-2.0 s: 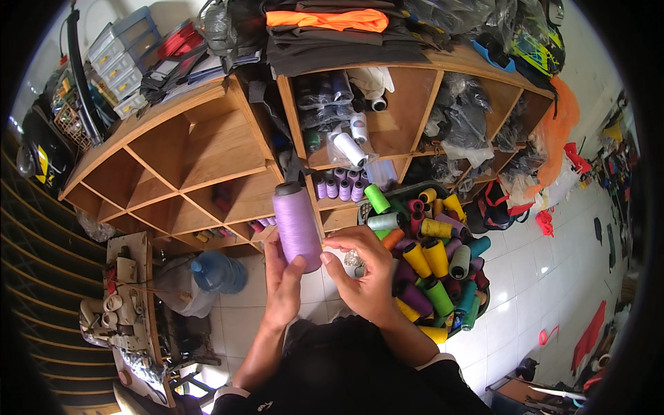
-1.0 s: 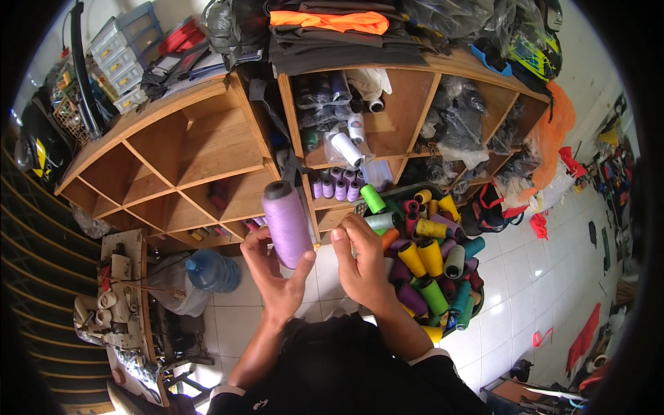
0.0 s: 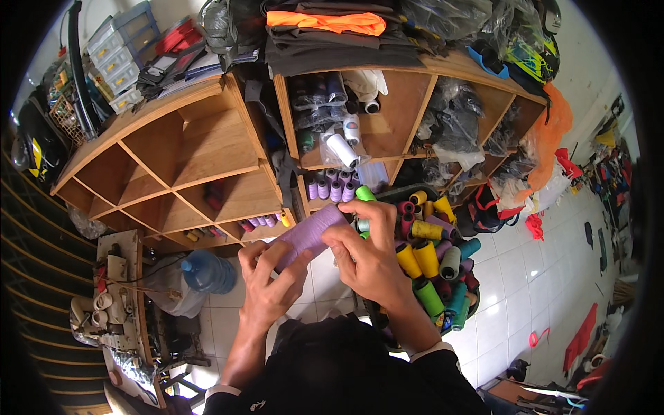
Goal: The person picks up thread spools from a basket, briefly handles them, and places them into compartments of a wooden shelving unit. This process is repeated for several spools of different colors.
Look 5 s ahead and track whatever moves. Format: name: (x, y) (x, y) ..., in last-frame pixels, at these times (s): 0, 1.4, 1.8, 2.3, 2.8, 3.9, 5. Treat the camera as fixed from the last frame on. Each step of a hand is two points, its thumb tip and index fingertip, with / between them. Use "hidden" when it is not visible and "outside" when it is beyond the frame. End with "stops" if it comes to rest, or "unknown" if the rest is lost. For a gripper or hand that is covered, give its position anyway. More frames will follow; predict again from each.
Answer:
lilac thread spool: (309, 237) (290, 226) (282, 225) (243, 230) (229, 245) (256, 192) hidden
left hand: (296, 268)/(306, 254) (305, 252)/(270, 249) (287, 253)/(265, 231) (234, 245)/(224, 232) (186, 240)/(196, 248) (258, 198)/(252, 190) (261, 178)/(259, 174)
right hand: (333, 240)/(333, 233) (314, 240)/(318, 235) (296, 246)/(302, 212) (249, 249)/(255, 220) (230, 258)/(238, 232) (260, 215)/(262, 194) (253, 190)/(258, 174)

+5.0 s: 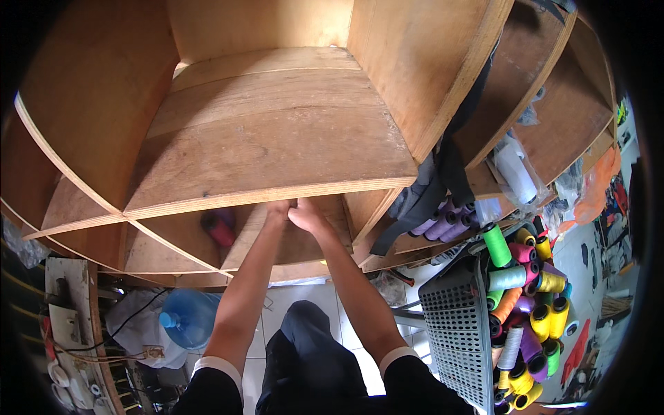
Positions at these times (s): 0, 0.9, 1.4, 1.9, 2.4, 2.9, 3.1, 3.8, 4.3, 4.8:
left hand: (295, 190)/(291, 183) (268, 176)/(265, 171) (268, 181)/(265, 176) (286, 182)/(280, 171) (297, 167)/(290, 158) (283, 176)/(275, 168) (277, 176)/(269, 170) (319, 187)/(316, 178) (292, 182)/(288, 177) (260, 177)/(262, 172)
right hand: (284, 210)/(291, 183) (282, 195)/(282, 173) (282, 196)/(281, 175) (289, 194)/(286, 178) (296, 185)/(304, 167) (280, 190)/(282, 176) (270, 178)/(275, 164) (305, 203)/(331, 180) (295, 211)/(307, 184) (263, 169)/(271, 155)

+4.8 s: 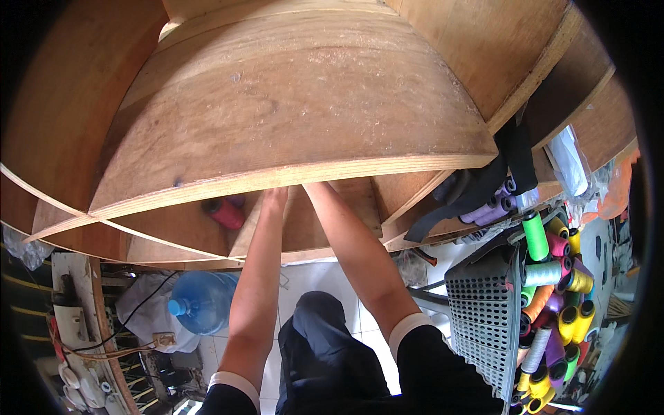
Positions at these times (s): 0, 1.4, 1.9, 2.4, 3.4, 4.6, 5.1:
left hand: (275, 147)/(277, 141) (353, 185)/(352, 174) (352, 192)/(348, 181) (271, 378)/(268, 376) (308, 401)/(303, 397) outside/(334, 413) (512, 398)/(503, 387)
right hand: (278, 137)/(288, 121) (335, 207)/(356, 176) (330, 213)/(351, 183) (368, 360)/(371, 353) (539, 398)/(538, 397) (576, 352)/(577, 349) unknown

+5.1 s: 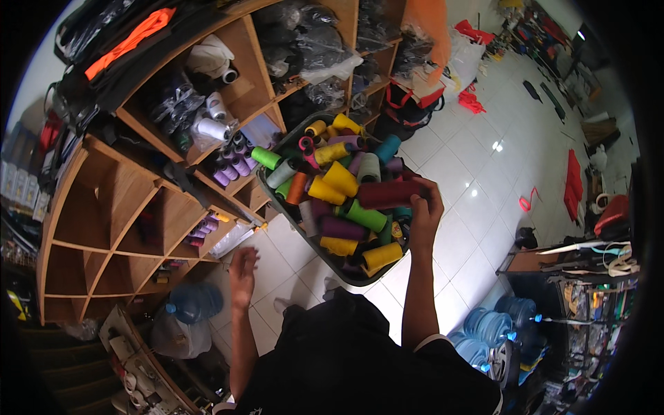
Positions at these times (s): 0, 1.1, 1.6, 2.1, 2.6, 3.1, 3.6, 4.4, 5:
maroon thread spool: (390, 194) (222, 258) (216, 260) (216, 259) (208, 255) (196, 260) (198, 253) (196, 266) (206, 265)
left hand: (254, 253)/(254, 249) (229, 274)/(226, 250) (215, 281)/(223, 252) (228, 278)/(211, 253) (234, 268)/(206, 254) (214, 270)/(197, 261) (225, 260)/(193, 260) (191, 279)/(200, 254) (198, 275)/(215, 245)
right hand: (414, 197)/(414, 179) (258, 265)/(261, 257) (255, 273)/(246, 265) (262, 269)/(268, 268) (252, 273)/(261, 276) (257, 274)/(267, 275) (249, 282)/(261, 282) (245, 271)/(254, 268) (239, 273)/(247, 268)

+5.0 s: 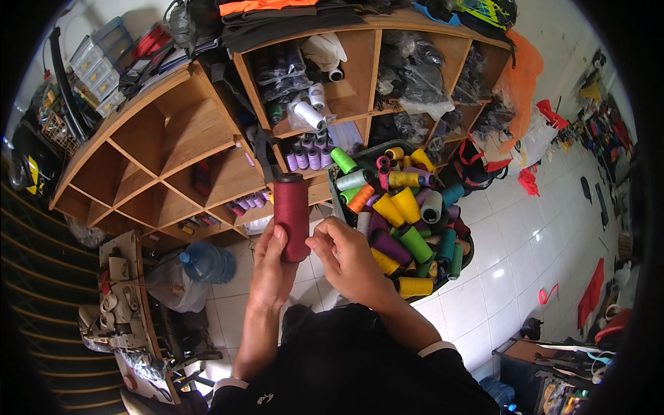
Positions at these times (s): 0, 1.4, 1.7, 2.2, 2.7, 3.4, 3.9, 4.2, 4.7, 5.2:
maroon thread spool: (292, 218) (286, 213) (286, 213) (285, 211) (290, 218) (297, 221) (300, 221) (295, 222) (292, 222) (272, 230)
left hand: (273, 225)/(291, 209) (263, 221)/(291, 204) (259, 219)/(290, 204) (257, 218)/(294, 199) (277, 239)/(289, 206) (300, 248)/(284, 209) (310, 250)/(285, 209) (294, 244)/(285, 210) (285, 244)/(286, 211) (281, 256)/(267, 219)
right hand: (309, 240)/(318, 240) (303, 275)/(295, 239) (309, 271)/(306, 235) (318, 276)/(319, 230) (321, 258)/(324, 221) (336, 226)/(345, 227) (331, 234)/(333, 225) (350, 229)/(347, 212) (328, 274)/(319, 238) (303, 268)/(308, 225)

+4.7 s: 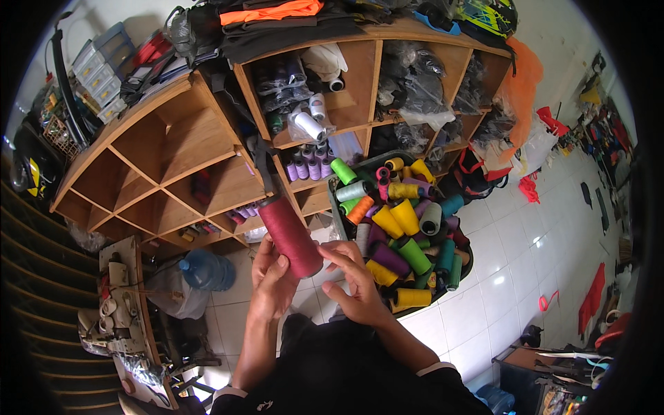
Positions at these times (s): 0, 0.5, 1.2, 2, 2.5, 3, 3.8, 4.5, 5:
maroon thread spool: (290, 237) (271, 244) (228, 249) (242, 208) (259, 188) (261, 186) hidden hidden hidden
left hand: (284, 258)/(285, 225) (280, 270)/(266, 232) (231, 264)/(222, 243) (244, 216)/(238, 204) (259, 197)/(255, 185) (262, 188)/(260, 179) (256, 194)/(260, 187) (252, 190)/(255, 185) (260, 192)/(266, 186)
right hand: (326, 287)/(318, 253) (301, 282)/(306, 239) (233, 265)/(234, 244) (248, 227)/(245, 210) (261, 214)/(257, 195) (256, 208)/(259, 188) stops

